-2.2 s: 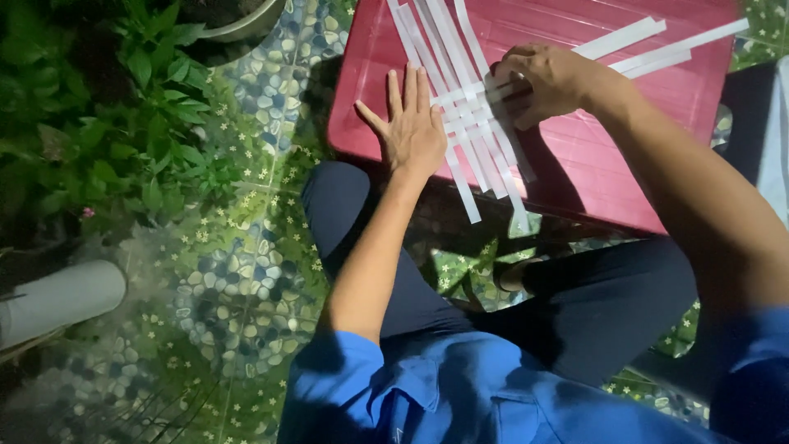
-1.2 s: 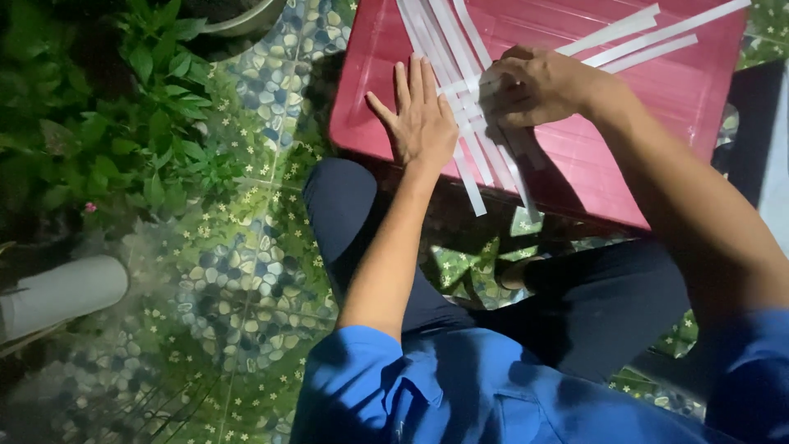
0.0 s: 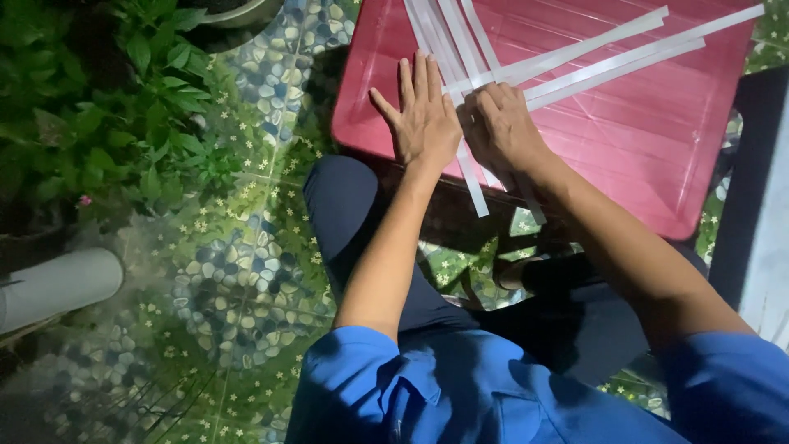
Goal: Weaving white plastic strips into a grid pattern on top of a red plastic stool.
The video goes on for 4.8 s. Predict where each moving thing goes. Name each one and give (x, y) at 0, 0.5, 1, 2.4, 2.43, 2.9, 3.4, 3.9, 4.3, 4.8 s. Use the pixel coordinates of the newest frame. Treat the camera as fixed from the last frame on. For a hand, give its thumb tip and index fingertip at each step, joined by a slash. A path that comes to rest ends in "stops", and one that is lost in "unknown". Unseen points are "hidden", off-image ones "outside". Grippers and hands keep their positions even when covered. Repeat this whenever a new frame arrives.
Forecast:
right hand: (475, 115)/(474, 116) (466, 109)/(465, 106) (468, 112)/(466, 99) (464, 109)/(464, 95) (463, 108)/(463, 93) (472, 119)/(459, 84) (475, 121)/(462, 88) (481, 115)/(483, 60) (477, 121)/(484, 62) (515, 112)/(513, 96)

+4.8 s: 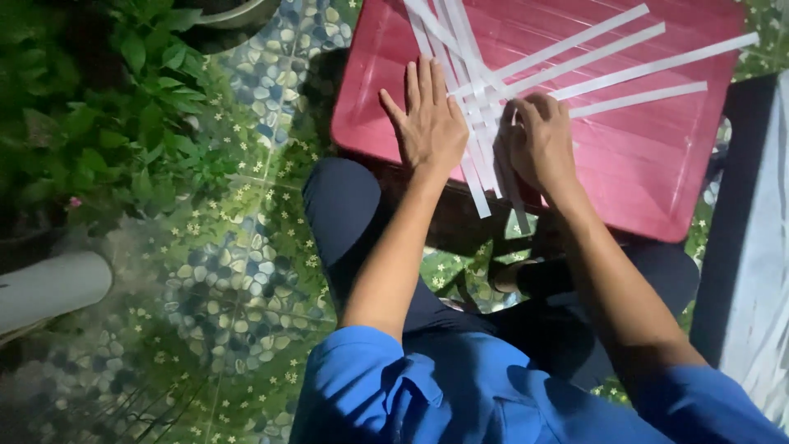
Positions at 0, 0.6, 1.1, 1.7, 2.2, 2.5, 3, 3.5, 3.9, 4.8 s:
left hand: (454, 97)/(436, 59) (454, 98)/(436, 59) (454, 98)/(438, 59) (454, 99)/(437, 59) (455, 98)/(437, 59) (453, 99)/(437, 60) (454, 98)/(435, 59) (452, 105)/(435, 70) (449, 104)/(443, 92) (457, 110)/(449, 93)
right hand: (517, 116)/(515, 100) (546, 152)/(537, 142) (533, 152)/(525, 150) (518, 132)/(528, 111) (492, 130)/(514, 92) (490, 126)/(515, 84) (466, 95)/(486, 75) (468, 97)/(487, 80) (476, 94)/(488, 81) (486, 97)/(488, 87)

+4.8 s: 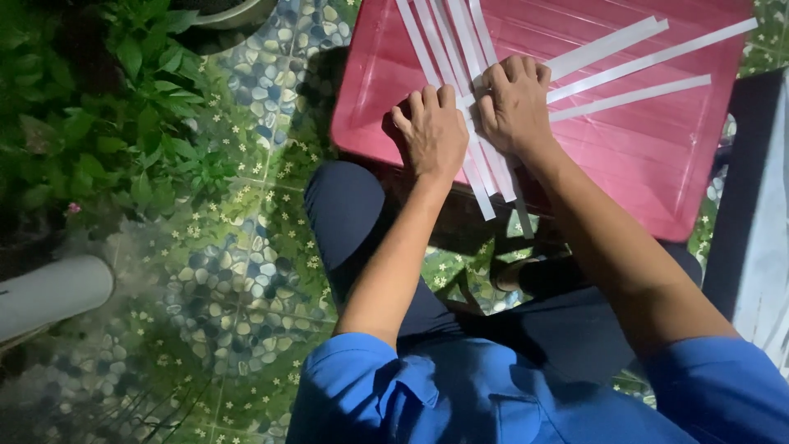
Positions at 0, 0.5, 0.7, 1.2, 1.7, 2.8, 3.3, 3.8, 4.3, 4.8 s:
left hand: (457, 110)/(449, 94) (450, 111)/(450, 98) (446, 110)/(449, 99) (443, 111)/(446, 89) (440, 111)/(447, 89) (446, 106)/(445, 48) (453, 107)/(452, 44) (500, 89)/(471, 42) (495, 92)/(489, 55) (495, 92)/(491, 55)
right hand: (487, 97)/(489, 87) (484, 96)/(488, 87) (482, 93)/(489, 83) (486, 93)/(489, 83) (537, 138)/(523, 82) (524, 139)/(502, 90) (523, 137)/(502, 86) (521, 134)/(499, 83) (522, 148)/(499, 85) (521, 146)/(499, 91)

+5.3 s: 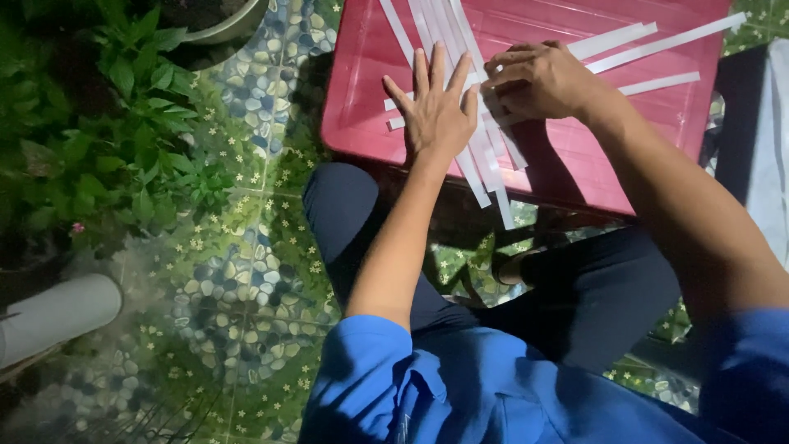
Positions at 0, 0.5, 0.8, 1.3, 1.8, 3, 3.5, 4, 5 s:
woven white plastic strips: (471, 101) (470, 101) (471, 100) (469, 101) (466, 100) (473, 96) (473, 92) (478, 92) (456, 106)
left hand: (476, 87)/(468, 51) (472, 91)/(469, 52) (472, 89)/(470, 52) (470, 90)/(469, 53) (467, 92)/(470, 53) (466, 88)/(464, 65) (450, 98)/(450, 45) (444, 102)/(452, 35) (398, 116)/(380, 63)
right hand: (501, 109)/(484, 90) (507, 125)/(491, 87) (501, 121)/(485, 88) (498, 117)/(489, 90) (484, 107)/(496, 85) (496, 116)/(483, 86) (519, 135)/(499, 97) (507, 133)/(499, 124) (454, 234)/(451, 222)

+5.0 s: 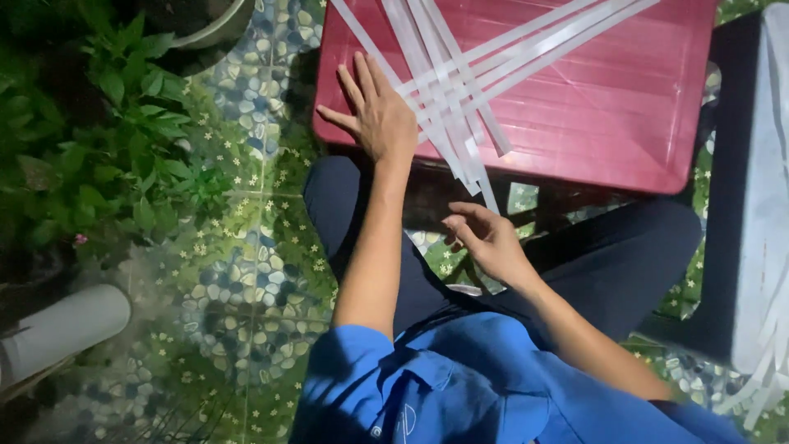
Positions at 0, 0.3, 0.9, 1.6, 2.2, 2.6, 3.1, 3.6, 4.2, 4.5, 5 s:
right hand: (448, 222)/(446, 210) (477, 187)/(464, 187) (441, 199)/(430, 206) (449, 187)/(434, 202) (454, 171)/(430, 184) (455, 172)/(446, 176) (447, 181)/(445, 198) (452, 179)/(448, 198) (474, 175)/(474, 206) (497, 196)/(476, 197) (505, 202)/(500, 202)

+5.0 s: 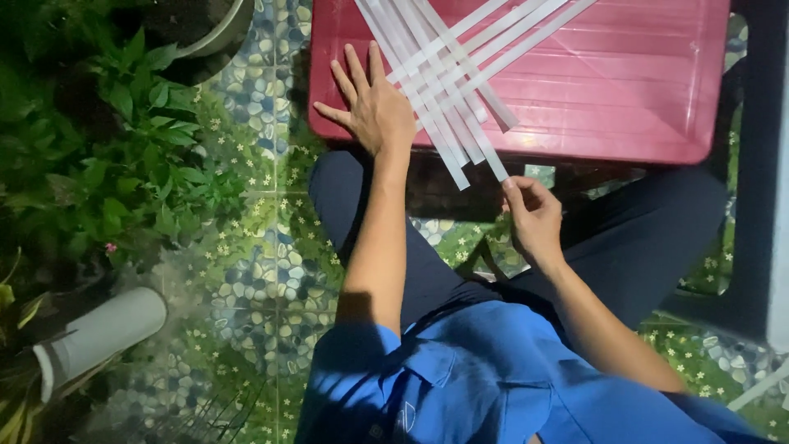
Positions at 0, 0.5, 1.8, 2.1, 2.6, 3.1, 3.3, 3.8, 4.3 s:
right hand: (509, 184)/(504, 185) (490, 91)/(492, 81) (416, 84)/(417, 83) (417, 85)/(416, 78) (411, 94)/(411, 79) (422, 95)/(422, 89) (423, 95)/(424, 92) (409, 73)/(411, 52) (421, 78)/(412, 55)

